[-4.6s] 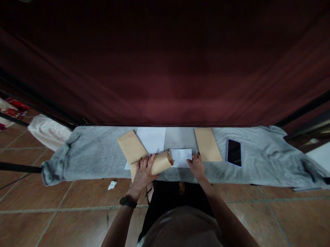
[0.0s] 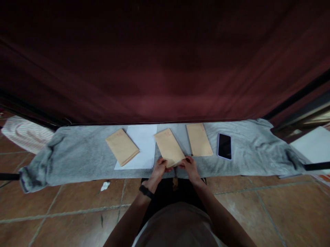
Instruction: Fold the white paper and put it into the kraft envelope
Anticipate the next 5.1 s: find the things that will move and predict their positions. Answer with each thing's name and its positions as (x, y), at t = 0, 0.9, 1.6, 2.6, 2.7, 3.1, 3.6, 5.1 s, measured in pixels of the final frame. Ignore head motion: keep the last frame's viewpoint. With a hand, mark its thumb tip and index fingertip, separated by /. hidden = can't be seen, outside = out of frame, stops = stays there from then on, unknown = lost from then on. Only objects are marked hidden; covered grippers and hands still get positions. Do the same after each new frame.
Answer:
left hand: (170, 160)/(169, 160) (167, 159)/(166, 160) (178, 138)/(180, 132) (176, 169)/(179, 158) (176, 172)/(179, 161) (175, 173)/(179, 164) (175, 173)/(179, 164) (171, 163)/(175, 156)
right hand: (183, 159)/(183, 158) (180, 161)/(176, 154) (179, 161)/(175, 154) (183, 160)/(178, 156) (181, 161)/(176, 156) (173, 148)/(172, 139) (173, 145)/(175, 137) (180, 168)/(176, 160)

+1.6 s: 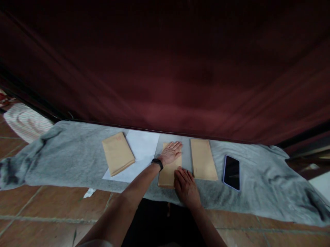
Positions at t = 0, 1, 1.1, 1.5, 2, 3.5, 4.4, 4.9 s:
left hand: (181, 154)/(183, 146) (174, 192)/(179, 178) (172, 195)/(178, 181) (171, 196)/(178, 185) (172, 196)/(178, 185) (169, 183)/(174, 174) (164, 190)/(171, 183) (165, 197)/(169, 184)
right hand: (178, 182)/(175, 172) (182, 181)/(177, 175) (181, 181)/(176, 174) (173, 164)/(174, 153) (174, 160)/(177, 151) (178, 191)/(175, 180) (180, 189)/(175, 181) (173, 199)/(172, 186)

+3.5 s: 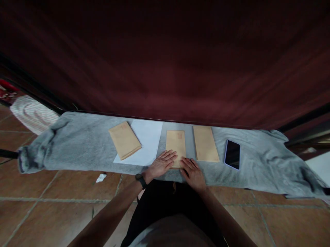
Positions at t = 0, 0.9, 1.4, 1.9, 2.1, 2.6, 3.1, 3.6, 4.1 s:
left hand: (173, 164)/(178, 157) (169, 170)/(176, 165) (170, 176)/(174, 165) (179, 176)/(181, 165) (185, 171)/(189, 162) (185, 155)/(186, 145) (185, 144)/(186, 137) (181, 170)/(184, 160) (169, 172)/(169, 160)
right hand: (182, 171)/(179, 162) (184, 169)/(179, 163) (178, 177)/(177, 167) (183, 178)/(180, 168) (182, 179)/(181, 170) (182, 177)/(181, 167) stops

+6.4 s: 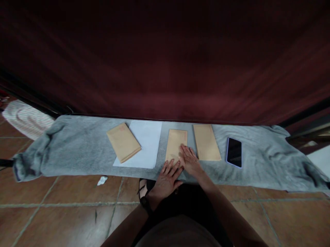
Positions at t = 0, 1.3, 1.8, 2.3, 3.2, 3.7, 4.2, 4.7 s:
left hand: (182, 182)/(184, 168) (182, 182)/(185, 169) (184, 183)/(187, 169) (179, 177)/(182, 167) (186, 147)/(188, 140) (182, 157)/(184, 148) (175, 178)/(178, 166) (171, 179)/(172, 167)
right hand: (180, 158)/(179, 147) (175, 148)/(173, 140) (176, 144)/(174, 137) (180, 164)/(177, 154) (184, 176)/(179, 169) (185, 177)/(179, 170) (188, 179)/(183, 169) (186, 181)/(182, 170)

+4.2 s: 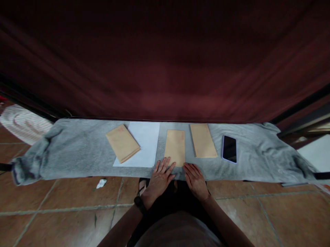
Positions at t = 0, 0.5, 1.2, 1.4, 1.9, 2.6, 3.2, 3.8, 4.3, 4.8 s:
kraft envelope: (175, 147) (175, 147) (175, 147) (174, 147) (176, 149) (175, 151) (181, 150) (204, 141) stops
left hand: (173, 175)/(176, 164) (170, 177)/(171, 165) (165, 163)/(166, 162) (167, 162)/(167, 163) (173, 166)/(169, 166) (176, 171)/(172, 168) (181, 170)/(177, 165) (177, 169)/(176, 168) (177, 169)/(175, 169) (167, 169)/(168, 167)
right hand: (186, 175)/(181, 166) (184, 178)/(180, 168) (187, 173)/(181, 167) (187, 172)/(181, 167) (182, 167)/(179, 169) (191, 164)/(190, 167) (189, 167)/(189, 170) (209, 155)/(212, 159) (209, 153)/(208, 158) (208, 154)/(208, 159)

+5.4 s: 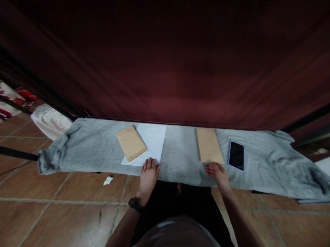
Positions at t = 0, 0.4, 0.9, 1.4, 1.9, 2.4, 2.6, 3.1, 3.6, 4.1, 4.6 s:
white paper sheet: (147, 143) (147, 143) (147, 141) (148, 142) (148, 143) (159, 149) (163, 151) (168, 152) (168, 151) (171, 151) (180, 150)
left hand: (158, 167)/(157, 161) (151, 165)/(153, 163) (149, 161)/(145, 166) (151, 163)/(144, 168) (152, 165)/(153, 165) (172, 172)/(177, 168) (180, 176)/(184, 173) (185, 181)/(187, 180) (184, 178)/(186, 177) (186, 179)/(188, 177) (164, 162)/(167, 157)
right hand: (211, 161)/(211, 166) (210, 162)/(210, 166) (212, 163)/(209, 166) (211, 164)/(208, 166) (205, 164)/(202, 163) (202, 167)/(199, 165) (199, 166)/(196, 165) (189, 164)/(188, 164) (188, 163)/(188, 166) (189, 164)/(189, 163) (195, 166)/(195, 164)

